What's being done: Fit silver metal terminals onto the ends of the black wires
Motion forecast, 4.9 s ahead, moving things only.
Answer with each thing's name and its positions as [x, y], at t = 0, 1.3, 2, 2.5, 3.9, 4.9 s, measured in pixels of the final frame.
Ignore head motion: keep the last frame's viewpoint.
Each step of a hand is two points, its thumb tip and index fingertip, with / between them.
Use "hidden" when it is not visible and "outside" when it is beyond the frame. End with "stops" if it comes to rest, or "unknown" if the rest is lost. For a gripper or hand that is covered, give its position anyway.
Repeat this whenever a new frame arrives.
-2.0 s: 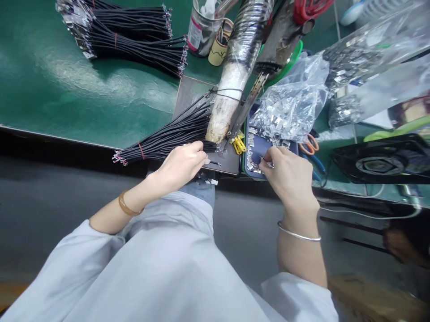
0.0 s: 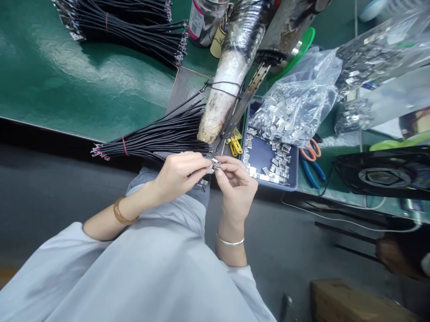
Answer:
thin silver solder wire: [223, 148] [228, 148] [230, 146] hidden [236, 140] [231, 145]
black wire: [195, 173] [191, 159] [195, 156] [197, 158] [193, 165] [197, 168]
silver metal terminal: [215, 163] [213, 157] [217, 154] [217, 154] [216, 159] [219, 170]
left hand: [208, 166]/[212, 171] [212, 160]/[210, 168] [212, 156]/[213, 162] [210, 157]/[213, 163] [209, 161]/[209, 169] [210, 170]/[213, 176]
right hand: [214, 168]/[213, 169] [216, 167]/[216, 171] [217, 163]/[215, 170] [216, 161]/[216, 165] [219, 162]/[217, 164] [225, 159]/[226, 164]

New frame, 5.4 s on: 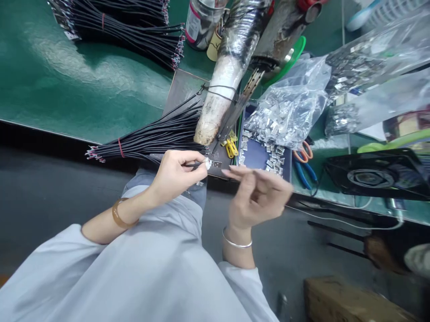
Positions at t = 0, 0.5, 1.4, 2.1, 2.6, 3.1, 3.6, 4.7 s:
clear plastic bag of metal terminals: [292, 103] [292, 103] [292, 103] [297, 93] [294, 101] stops
bundle of black wires with red band: [153, 139] [153, 139] [153, 139] [158, 132] [162, 133] [156, 135] stops
thin silver solder wire: [228, 144] [230, 141] hidden hidden [310, 157] hidden hidden hidden
black wire: [191, 164] [192, 158] [183, 181] hidden hidden hidden hidden hidden
black wire: hidden hidden hidden hidden hidden [201, 160] [190, 166] [188, 173]
silver metal terminal: [216, 165] [214, 154] [200, 175] hidden hidden hidden hidden hidden
silver metal terminal: hidden hidden hidden hidden hidden [253, 164] hidden [209, 169]
left hand: [205, 168]/[208, 172] [208, 158]/[209, 165] [202, 179]/[198, 184] [167, 114]/[168, 111] [182, 126]/[180, 128] [193, 156]/[195, 161] [199, 168]/[200, 174] [208, 175]/[206, 182]
right hand: [241, 174]/[248, 168] [214, 159]/[214, 165] unknown

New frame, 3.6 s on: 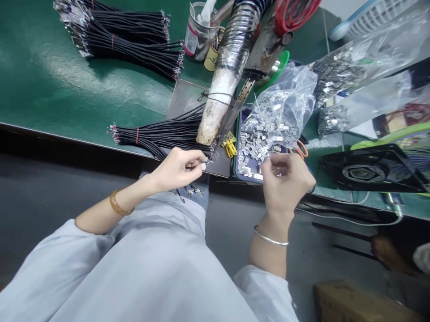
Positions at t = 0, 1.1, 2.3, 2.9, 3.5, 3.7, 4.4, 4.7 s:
silver metal terminal: hidden [211, 168] [218, 160] [216, 154] stops
left hand: [202, 166]/[203, 172] [211, 172]/[209, 179] [210, 161]/[208, 168] [210, 157]/[209, 164] [211, 159]/[213, 164] [211, 158]/[213, 164] stops
right hand: [264, 160]/[263, 167] [211, 166]/[209, 173] [226, 169]/[224, 170] [216, 164]/[213, 168] [218, 164]/[216, 163] [216, 162]/[214, 163] stops

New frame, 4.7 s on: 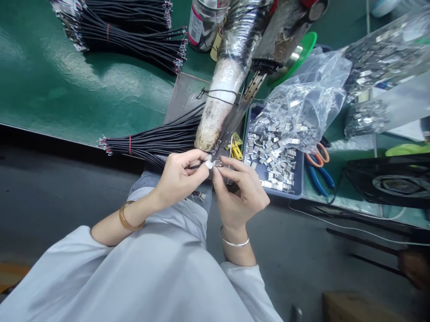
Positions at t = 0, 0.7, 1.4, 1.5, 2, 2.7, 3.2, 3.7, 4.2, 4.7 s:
thin silver solder wire: [231, 148] [233, 148] [232, 150] [228, 156] [230, 155] [243, 159] [246, 152] [241, 149] [234, 144] [237, 142]
black wire: [195, 166] [195, 169] [198, 182] [190, 176] [201, 179] [189, 171] [189, 173] [193, 167] stops
silver metal terminal: [216, 164] [214, 165] [217, 180] [217, 178] [213, 177] [217, 169] [215, 170] [215, 165] [215, 161] [215, 161]
left hand: [208, 167]/[209, 170] [204, 168]/[206, 173] [205, 180]/[212, 183] [202, 180]/[208, 183] [199, 178]/[201, 187] [205, 176]/[209, 178] [208, 177]/[206, 181] [211, 168]/[210, 175] [209, 164]/[210, 171] [209, 165]/[208, 172]
right hand: [215, 168]/[215, 173] [213, 171]/[210, 175] [222, 171]/[225, 177] [221, 172]/[224, 178] [220, 177]/[217, 184] [230, 179]/[231, 177] [240, 173]/[238, 179] [216, 170]/[216, 175] [215, 166]/[215, 172] [216, 167]/[217, 175]

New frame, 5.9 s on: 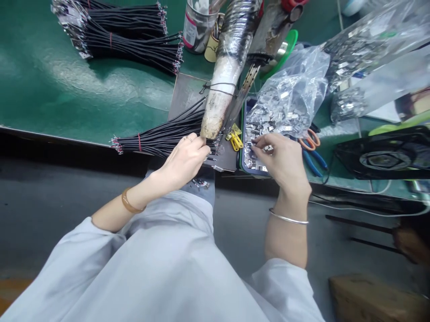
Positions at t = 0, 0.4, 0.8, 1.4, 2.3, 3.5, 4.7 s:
black wire: [208, 159] [202, 165] [199, 159] [202, 160] [201, 161] [200, 154] [198, 155]
silver metal terminal: hidden [253, 153] [258, 151] [219, 156] stops
left hand: [204, 152]/[202, 160] [211, 164]/[213, 169] [215, 160]/[212, 164] [216, 162]/[214, 166] [218, 163]/[217, 166] [220, 158]/[214, 160] [218, 158]/[213, 160]
right hand: [254, 148]/[257, 152] [254, 154]/[260, 155] [253, 151]/[254, 160] [222, 160]/[218, 161] [227, 159]/[225, 160] [228, 166]/[226, 166] [228, 165]/[228, 166]

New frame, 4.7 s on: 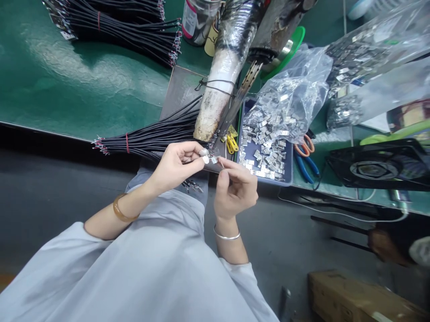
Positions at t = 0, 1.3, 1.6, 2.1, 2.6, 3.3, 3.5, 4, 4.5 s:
thin silver solder wire: [226, 148] [226, 145] [225, 146] [224, 146] [223, 147] [230, 149] [239, 145] [233, 135] [229, 136]
black wire: [190, 157] [192, 153] [193, 155] [194, 158] [195, 162] [192, 166] [190, 163] [194, 157] [193, 155]
silver metal terminal: [214, 160] [217, 151] [215, 153] [215, 154] [217, 159] [213, 167] [212, 161] [215, 153] [214, 152]
left hand: [211, 162]/[206, 164] [213, 155]/[211, 159] [213, 157]/[210, 163] [210, 156]/[209, 164] [208, 162]/[209, 168] [207, 173]/[200, 177] [208, 166]/[202, 174] [209, 158]/[205, 166] [210, 155]/[208, 163]
right hand: [221, 170]/[221, 171] [214, 164]/[211, 170] [216, 159]/[215, 161] [215, 157]/[215, 162] [220, 163]/[222, 167] [213, 167]/[211, 170] [237, 165]/[234, 167] [216, 160]/[215, 163] [215, 159]/[214, 165]

